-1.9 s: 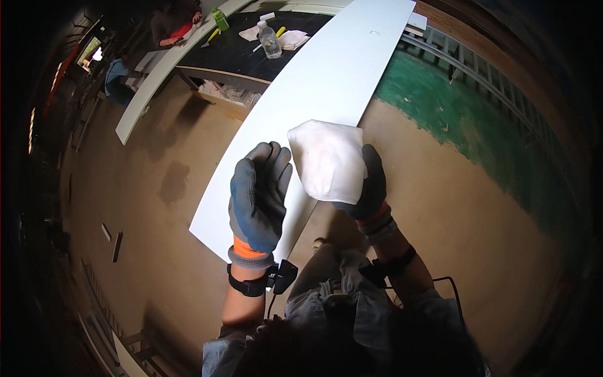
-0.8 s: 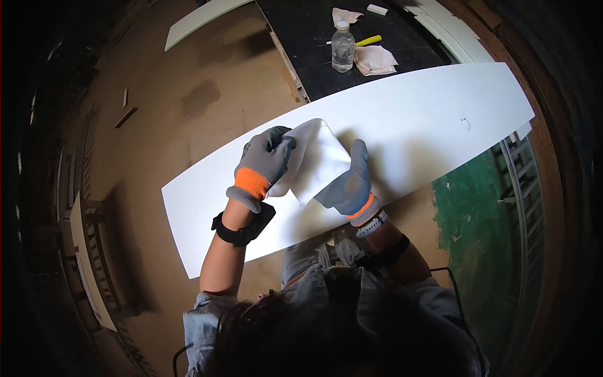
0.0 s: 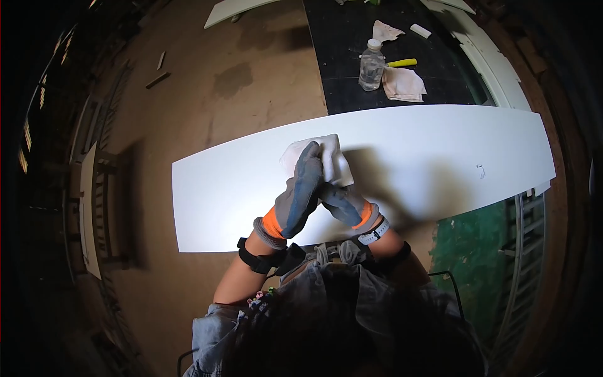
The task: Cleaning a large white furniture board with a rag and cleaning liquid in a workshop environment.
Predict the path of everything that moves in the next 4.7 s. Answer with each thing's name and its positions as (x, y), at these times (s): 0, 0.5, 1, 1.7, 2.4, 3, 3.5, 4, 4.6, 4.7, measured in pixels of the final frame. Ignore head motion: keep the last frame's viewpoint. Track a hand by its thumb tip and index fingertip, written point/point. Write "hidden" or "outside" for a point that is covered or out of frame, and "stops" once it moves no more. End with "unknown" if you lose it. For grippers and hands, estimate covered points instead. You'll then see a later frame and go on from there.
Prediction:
white folded cleaning rag: (323, 158) (297, 172) (334, 146) (463, 162) (317, 161) (297, 163) (339, 155) (425, 192) (508, 228) (518, 231)
clear plastic bottle with white cap: (371, 67) (371, 67) (371, 67) (373, 65) (236, 209) (210, 244) (230, 233) (277, 222) (381, 192) (398, 184)
left hand: (328, 186)/(319, 150) (248, 134)/(272, 145) (312, 122)/(307, 115) (379, 81)/(362, 68) (260, 218)/(242, 200) (228, 254)/(212, 249) (242, 249)/(225, 237) (276, 240)/(265, 218) (364, 214)/(355, 184) (380, 204)/(370, 176)
right hand: (333, 176)/(316, 159) (333, 164)/(308, 155) (359, 143)/(338, 135) (483, 166)/(464, 157) (325, 167)/(319, 147) (319, 146)/(300, 145) (362, 150)/(348, 143) (426, 201)/(433, 195) (521, 248)/(520, 227) (527, 251)/(527, 231)

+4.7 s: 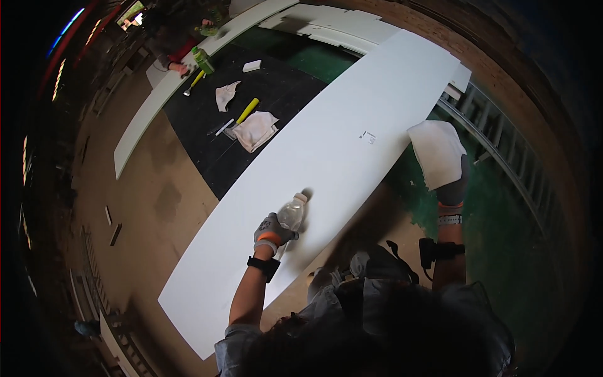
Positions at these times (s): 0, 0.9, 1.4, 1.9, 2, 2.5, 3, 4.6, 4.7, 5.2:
white folded cleaning rag: (437, 153) (341, 141) (351, 172) (371, 169) (369, 163) (294, 183) (232, 287) (208, 337) (168, 295) (193, 324)
clear plastic bottle with white cap: (291, 216) (185, 244) (201, 156) (209, 149) stops
left hand: (295, 238)/(276, 222) (201, 239)/(186, 239) (224, 155)/(206, 154) (213, 182)/(197, 184) (197, 254)/(190, 258) (262, 363)/(270, 367) (236, 356)/(243, 356) (209, 354)/(213, 344) (220, 349)/(229, 340) (212, 345)/(218, 339)
right hand: (463, 160)/(447, 143) (343, 155)/(347, 146) (366, 162)/(353, 155) (391, 165)/(370, 153) (379, 164)/(368, 155) (292, 198)/(299, 175) (231, 279)/(223, 281) (214, 344)/(202, 341) (175, 306)/(167, 298) (203, 336)/(193, 329)

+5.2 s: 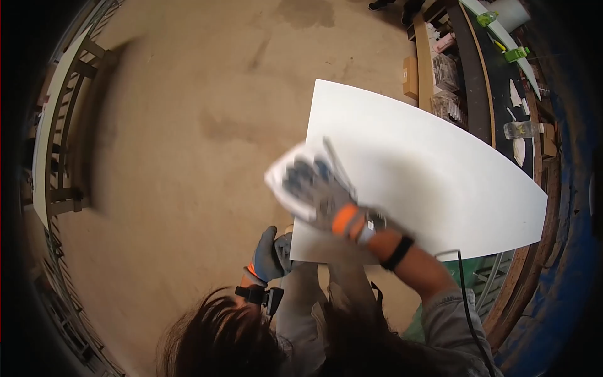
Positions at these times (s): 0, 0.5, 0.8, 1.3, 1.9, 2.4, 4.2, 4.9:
white folded cleaning rag: (303, 179) (461, 127) (308, 147) (342, 192) (374, 237) (391, 201) (344, 221) (485, 162)
left hand: (270, 227)/(303, 232) (274, 241)/(306, 244) (264, 242)/(295, 239) (301, 232)/(324, 221) (279, 246)/(298, 230) (287, 236)/(298, 232) (332, 254)/(341, 230) (391, 237)/(391, 229)
right hand: (298, 212)/(285, 184) (451, 130)/(461, 121) (296, 177)/(289, 148) (361, 234)/(364, 225) (359, 264)/(361, 240) (367, 229)/(375, 199) (347, 256)/(328, 237) (471, 171)/(474, 154)

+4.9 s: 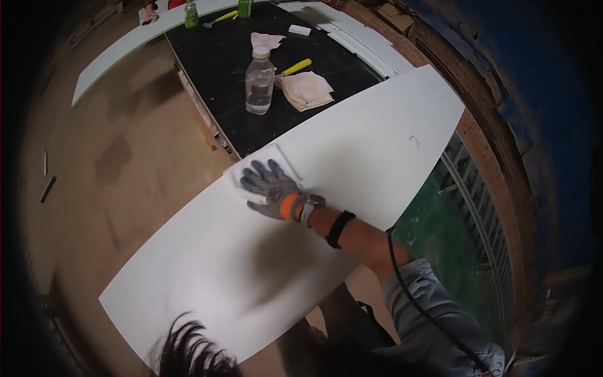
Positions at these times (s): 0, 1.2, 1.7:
white folded cleaning rag: (264, 170) (366, 91) (364, 192)
left hand: (220, 343)/(228, 328) (313, 141)/(307, 147) (319, 314)/(321, 303)
right hand: (252, 204)/(244, 180) (356, 102)/(354, 87) (370, 221)/(355, 204)

